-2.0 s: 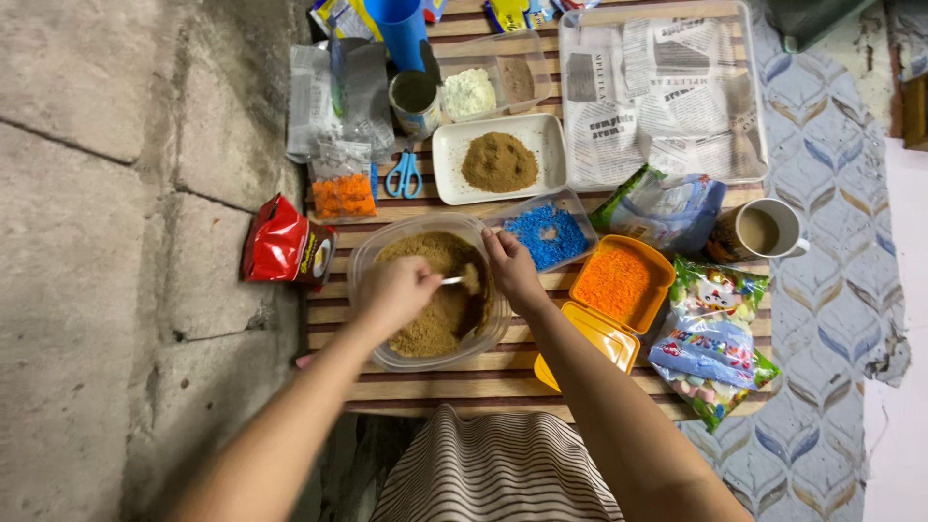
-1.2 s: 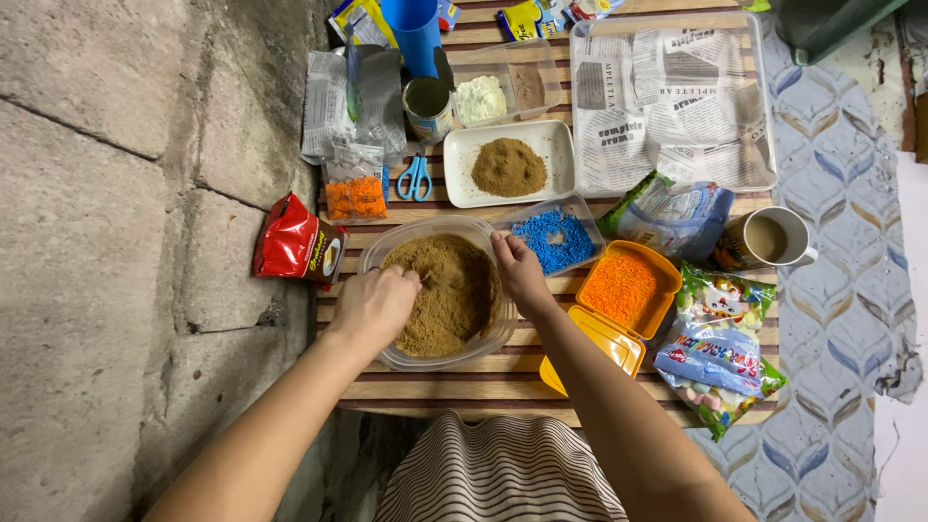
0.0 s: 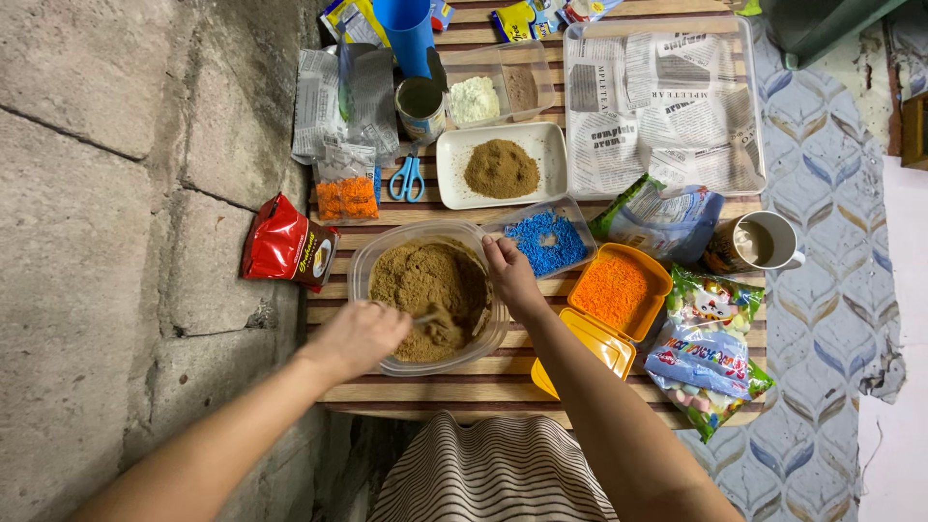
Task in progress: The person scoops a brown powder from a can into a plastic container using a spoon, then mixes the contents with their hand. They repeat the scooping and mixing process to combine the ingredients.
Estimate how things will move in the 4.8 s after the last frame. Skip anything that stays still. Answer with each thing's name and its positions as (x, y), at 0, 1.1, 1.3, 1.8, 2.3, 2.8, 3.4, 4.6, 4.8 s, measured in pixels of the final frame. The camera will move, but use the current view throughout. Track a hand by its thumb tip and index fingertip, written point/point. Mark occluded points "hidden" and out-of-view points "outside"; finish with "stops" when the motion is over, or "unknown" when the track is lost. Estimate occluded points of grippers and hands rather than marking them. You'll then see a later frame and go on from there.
metal spoon: (422, 320) (421, 252) hidden hidden hidden hidden hidden hidden hidden
left hand: (388, 322)/(400, 311) (394, 259)/(392, 256) (365, 273)/(364, 272) (381, 328)/(379, 336) (383, 307)/(378, 319) (390, 295)/(378, 300) (371, 263)/(368, 264) (408, 303)/(412, 315) (384, 309)/(382, 317)

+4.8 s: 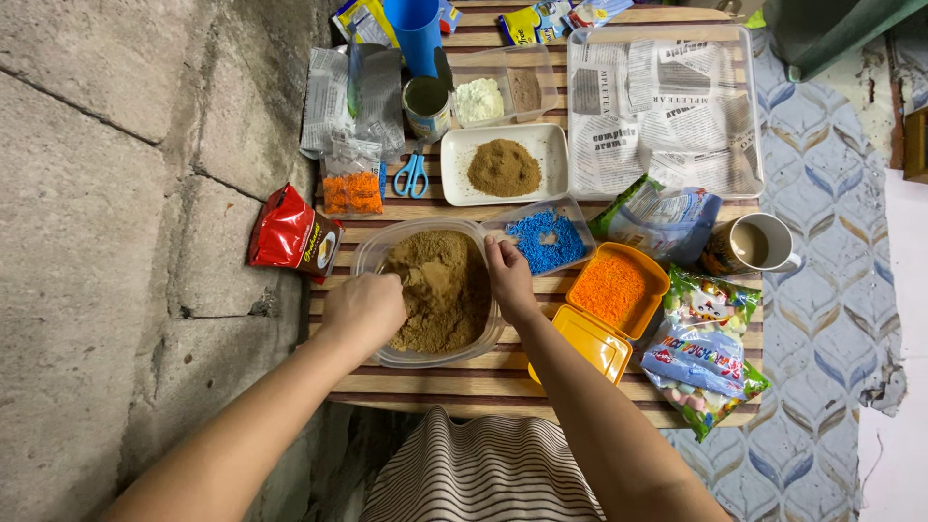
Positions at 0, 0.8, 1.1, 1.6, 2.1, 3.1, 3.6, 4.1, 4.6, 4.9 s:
left hand: (385, 302)/(383, 310) (406, 286)/(402, 272) (372, 296)/(381, 286) (362, 305)/(356, 318) (424, 263)/(411, 267) (411, 318)/(404, 323) (402, 299)/(395, 320) (374, 300)/(369, 314) (391, 335)/(394, 339) (422, 330)/(423, 340)

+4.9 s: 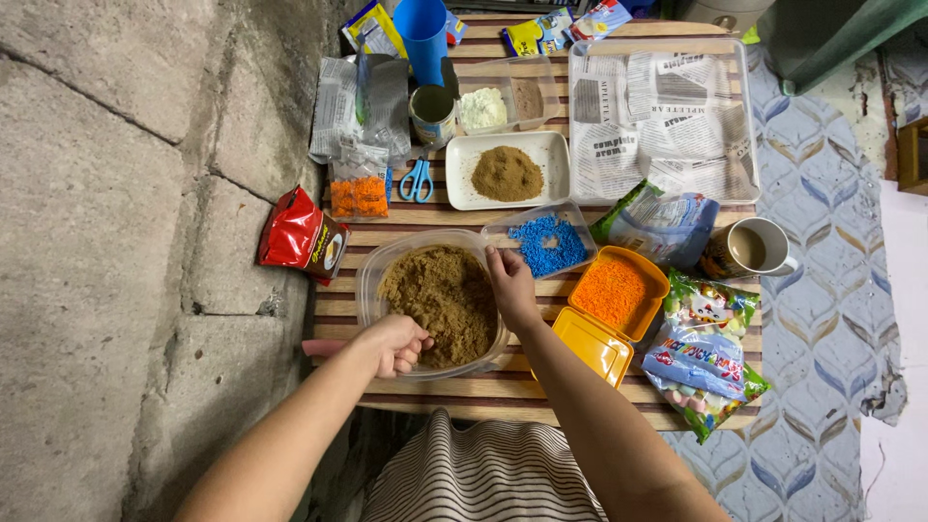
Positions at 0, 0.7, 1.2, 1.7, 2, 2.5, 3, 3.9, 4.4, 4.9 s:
metal spoon: hidden hidden hidden (434, 282) (427, 303) (432, 310) (438, 318) hidden hidden (414, 305)
left hand: (424, 333)/(426, 342) (384, 308)/(374, 318) (386, 304)/(379, 308) (406, 299)/(403, 305) (391, 308)/(387, 320) (395, 271)/(393, 285) (411, 326)/(418, 312) (374, 303)/(367, 305) (411, 270)/(404, 280) (380, 314)/(388, 306)

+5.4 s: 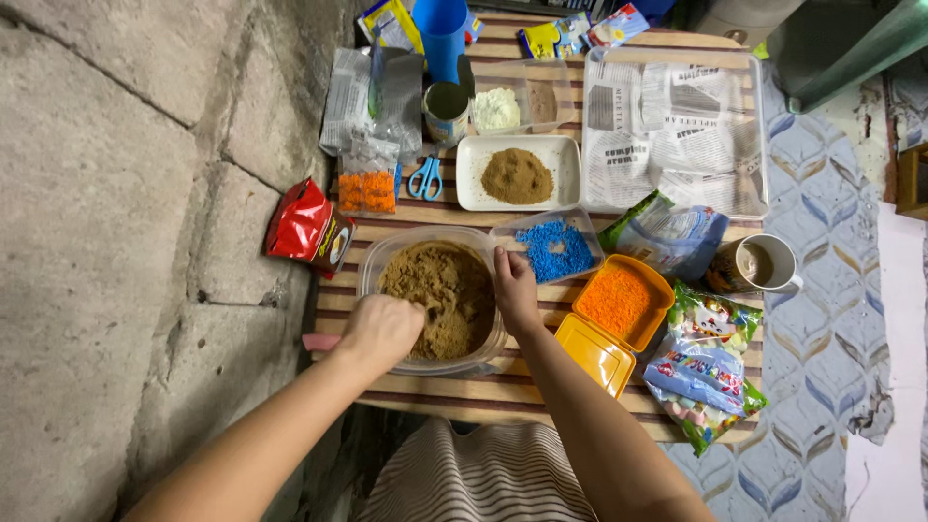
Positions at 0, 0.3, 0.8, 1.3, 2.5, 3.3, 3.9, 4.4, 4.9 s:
open tin can: (445, 112) (445, 112) (445, 112) (445, 112) (445, 112) (442, 87) (448, 88) (448, 93) (448, 100)
blue plastic cup: (441, 35) (441, 35) (441, 35) (441, 35) (441, 35) (433, 25) outside outside outside
left hand: (402, 314)/(395, 324) (404, 341)/(393, 355) (404, 324)/(393, 328) (378, 302)/(375, 307) (412, 160)/(407, 144) (415, 59)/(407, 60) (409, 33)/(405, 18) (402, 25)/(400, 10) (401, 25)/(399, 18)
right hand: (499, 251)/(486, 258) (499, 250)/(484, 257) (499, 252)/(485, 262) (499, 251)/(484, 257) (505, 151)/(499, 153) (476, 92)/(480, 91) stops

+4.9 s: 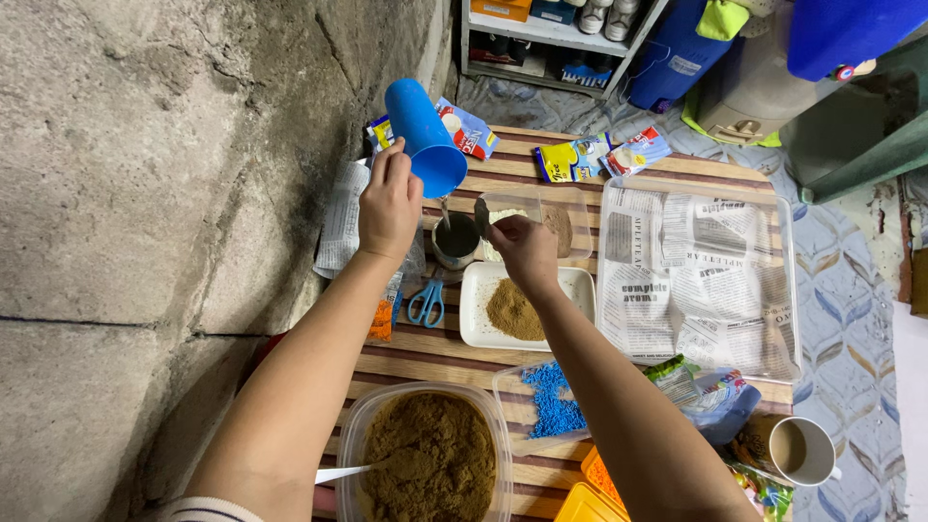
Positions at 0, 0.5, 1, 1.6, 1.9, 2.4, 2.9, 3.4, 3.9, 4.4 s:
open tin can: (455, 239) (453, 238) (453, 238) (452, 236) (458, 235) (487, 237) (504, 339) (495, 400) (505, 454) outside
blue plastic cup: (425, 139) (424, 142) (427, 147) (448, 166) (450, 164) (455, 172) stops
left hand: (408, 169)/(406, 162) (408, 174)/(408, 166) (406, 172)/(403, 158) (429, 166)/(421, 170) (434, 167)/(429, 176) (408, 228)/(413, 222) (416, 335)/(413, 321) (378, 416)/(378, 398) (396, 462)/(393, 434) outside/(434, 463)
right hand: (489, 230)/(495, 228) (499, 216)/(507, 224) (521, 236)/(509, 234) (449, 273)/(499, 193) (443, 266)/(499, 192) (463, 263)/(527, 203) (495, 376)/(570, 292) (471, 443)/(546, 348) (484, 494)/(559, 395) outside/(505, 464)

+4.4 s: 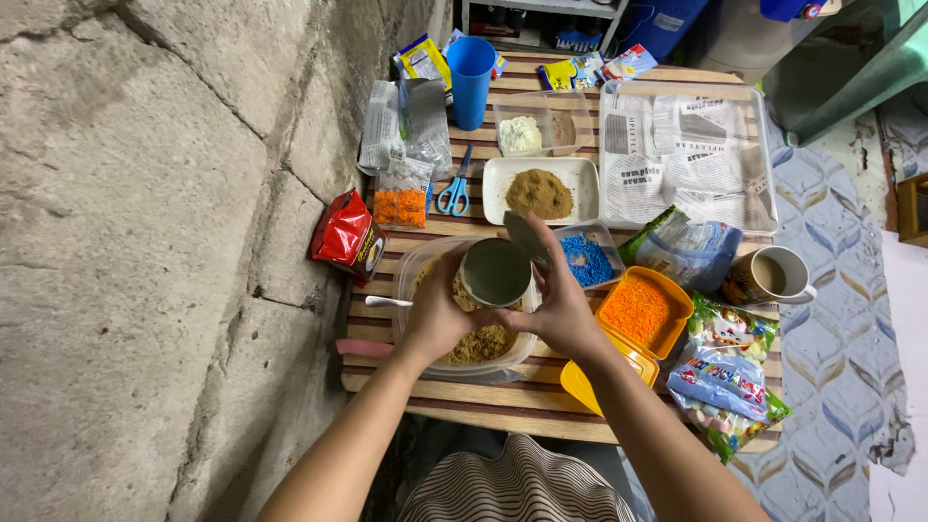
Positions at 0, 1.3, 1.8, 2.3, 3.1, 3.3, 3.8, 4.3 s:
metal spoon: (397, 302) (454, 268) (493, 278) (502, 287) (485, 257) (489, 283) (516, 254) (546, 248)
open tin can: (496, 274) (521, 262) (517, 264) (517, 263) (516, 261) (520, 258) (521, 243) (534, 225)
left hand: (510, 317)/(475, 242) (427, 284)/(433, 270) (485, 287)/(486, 275) (496, 300)/(499, 282) (458, 283)/(465, 268) (469, 298)/(474, 284) (522, 285)/(521, 269) (568, 287)/(562, 261)
right hand: (492, 320)/(528, 214) (507, 293)/(537, 229) (506, 299)/(534, 228) (509, 297)/(531, 226) (508, 296)/(526, 224) (507, 295)/(535, 226) (506, 272)/(531, 225) (514, 259)/(556, 228)

